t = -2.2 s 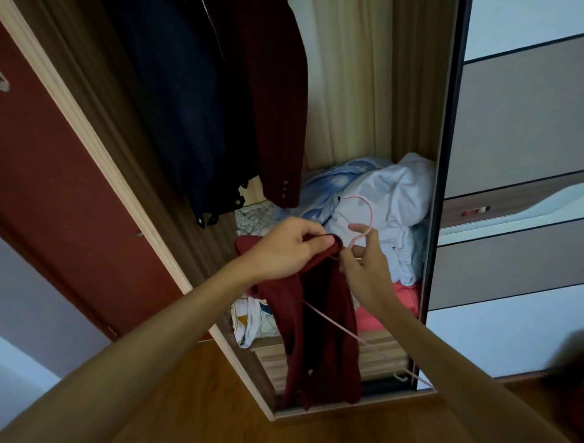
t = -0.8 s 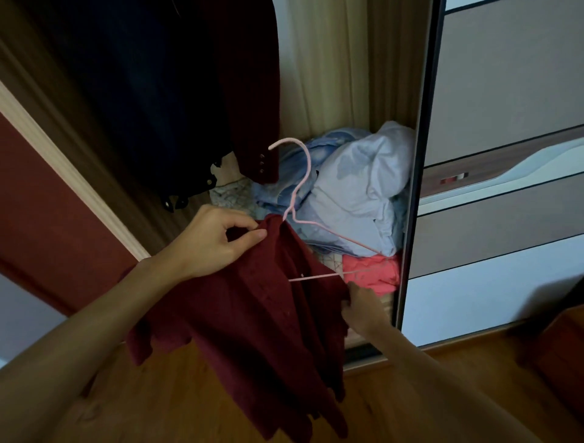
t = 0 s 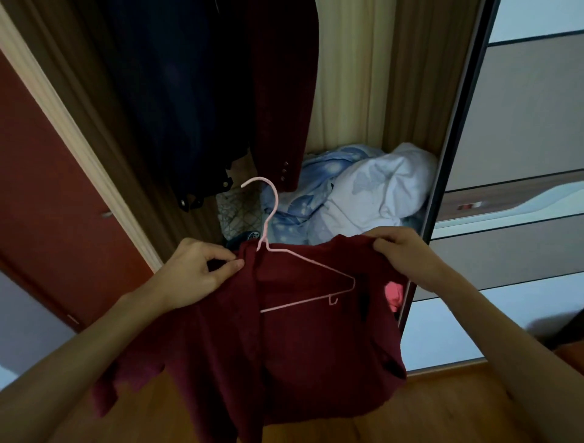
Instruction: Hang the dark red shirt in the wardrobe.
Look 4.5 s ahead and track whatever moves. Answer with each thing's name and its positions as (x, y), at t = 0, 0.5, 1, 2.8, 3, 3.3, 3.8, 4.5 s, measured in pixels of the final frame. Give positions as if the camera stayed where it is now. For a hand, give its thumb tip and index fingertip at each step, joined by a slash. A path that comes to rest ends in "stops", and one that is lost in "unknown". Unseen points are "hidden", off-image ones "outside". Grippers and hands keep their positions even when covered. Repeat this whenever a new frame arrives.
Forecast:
dark red shirt: (265, 333) (271, 324) (272, 327) outside outside outside outside (304, 8)
pink clothes hanger: (266, 243) (262, 231) (272, 240) outside outside outside outside outside
left hand: (244, 261)/(244, 269) (246, 252)/(246, 267) (258, 257)/(257, 267) outside unknown
right hand: (375, 245)/(357, 243) (357, 264)/(356, 251) (304, 266)/(314, 278) unknown

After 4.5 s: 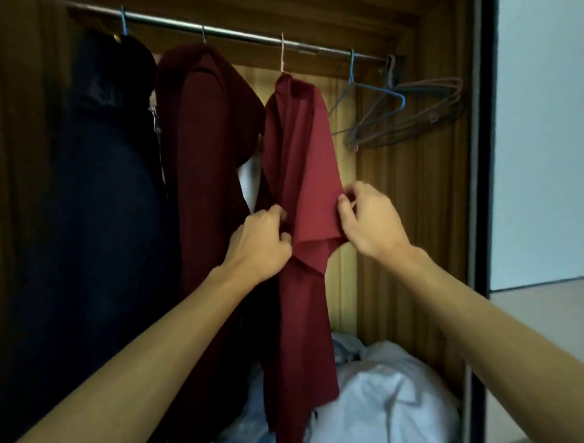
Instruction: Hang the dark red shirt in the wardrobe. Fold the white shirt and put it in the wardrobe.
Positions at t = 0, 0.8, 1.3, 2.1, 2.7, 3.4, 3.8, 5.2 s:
dark red shirt: (301, 247) (327, 312) hidden hidden hidden hidden hidden hidden
left hand: (284, 233)/(287, 218) outside unknown
right hand: (342, 195)/(343, 198) outside unknown

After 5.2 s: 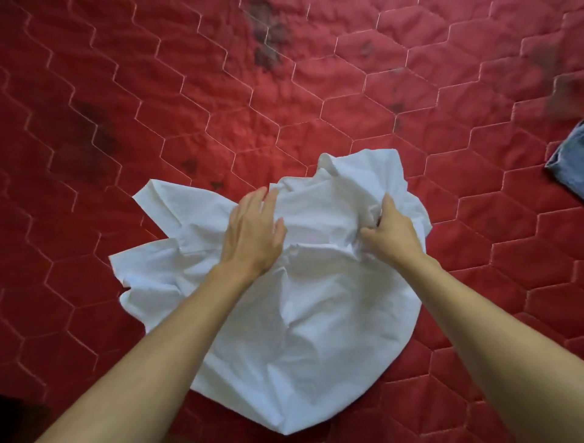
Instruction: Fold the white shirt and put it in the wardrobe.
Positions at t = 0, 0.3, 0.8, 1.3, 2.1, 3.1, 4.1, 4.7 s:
white button-up shirt: (297, 288) (299, 308) hidden hidden hidden hidden hidden hidden
left hand: (277, 220)/(270, 191) (335, 243)/(333, 183) unknown
right hand: (367, 230)/(378, 204) (386, 255)/(397, 265) outside unknown

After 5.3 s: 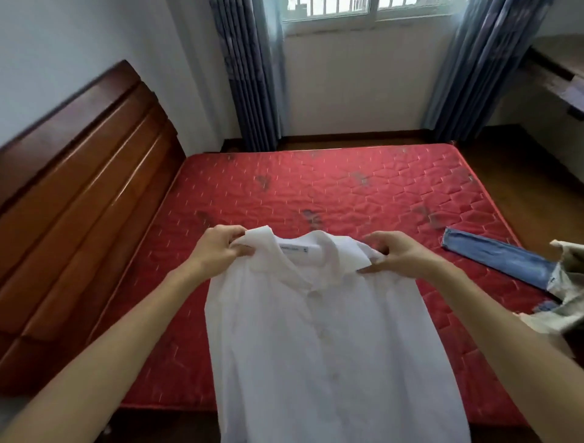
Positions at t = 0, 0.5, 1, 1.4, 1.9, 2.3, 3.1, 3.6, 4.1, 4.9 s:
white button-up shirt: (324, 343) (304, 274) (304, 279) (306, 300) (306, 310) (305, 309) (311, 331) (304, 334) (306, 328) (332, 304)
left hand: (252, 252)/(252, 251) (278, 232)/(278, 233) (287, 275)/(290, 264) (277, 339)/(276, 325) (239, 368)/(223, 367) (205, 339)/(198, 335) (245, 418)/(243, 419) (281, 410)/(272, 393) (317, 350)/(316, 351) (333, 328)/(322, 316)
right hand: (359, 270)/(361, 254) (326, 238)/(328, 243) (323, 265)/(327, 251) (324, 333)/(331, 318) (382, 371)/(398, 371) (405, 338)/(408, 335) (387, 386)/(387, 394) (349, 417)/(356, 412) (382, 349)/(384, 355) (486, 282)/(489, 283)

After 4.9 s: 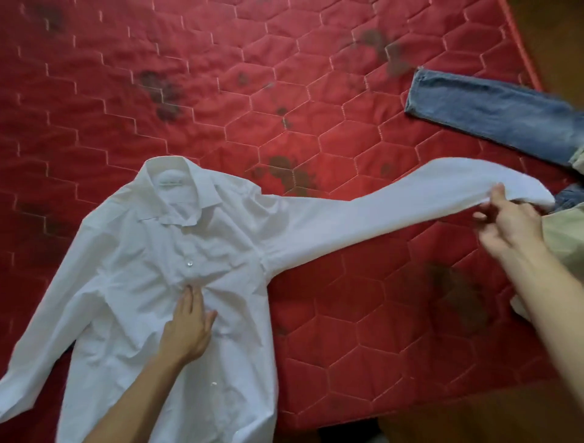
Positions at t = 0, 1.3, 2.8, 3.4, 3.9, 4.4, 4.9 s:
white button-up shirt: (178, 292) (196, 300) (173, 268) (162, 276) (171, 281) (171, 282) (173, 294)
left hand: (212, 309)/(193, 288) (145, 271)/(149, 269) (122, 345)/(113, 346) (103, 419)/(58, 384) outside outside (133, 392)/(138, 409)
right hand: (492, 186)/(500, 188) (411, 221)/(439, 216) (230, 333)/(238, 342) (213, 433)/(245, 371) (301, 412)/(305, 407) (299, 428)/(303, 437) (326, 360)/(328, 351)

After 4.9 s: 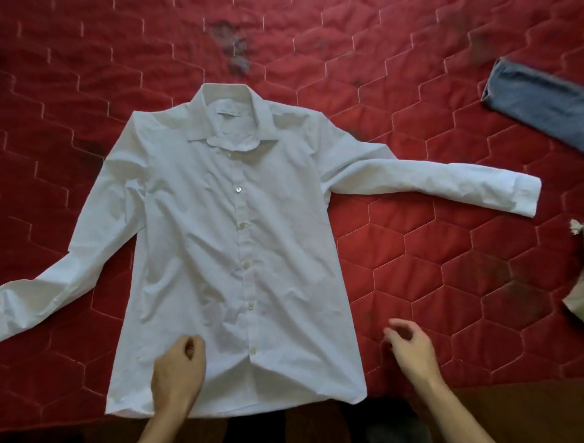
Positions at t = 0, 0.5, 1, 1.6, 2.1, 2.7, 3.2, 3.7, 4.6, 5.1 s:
white button-up shirt: (237, 251) (262, 221) (270, 210) (255, 212) (286, 196) (270, 214) (257, 227) (261, 252) (236, 213) (266, 215)
left hand: (197, 340)/(202, 357) (384, 235)/(381, 222) (432, 209)/(430, 176) (414, 207)/(421, 169) (430, 213)/(422, 181) unknown
right hand: (386, 333)/(387, 325) (520, 194)/(518, 202) (523, 178)/(523, 188) outside (541, 184)/(545, 192) unknown

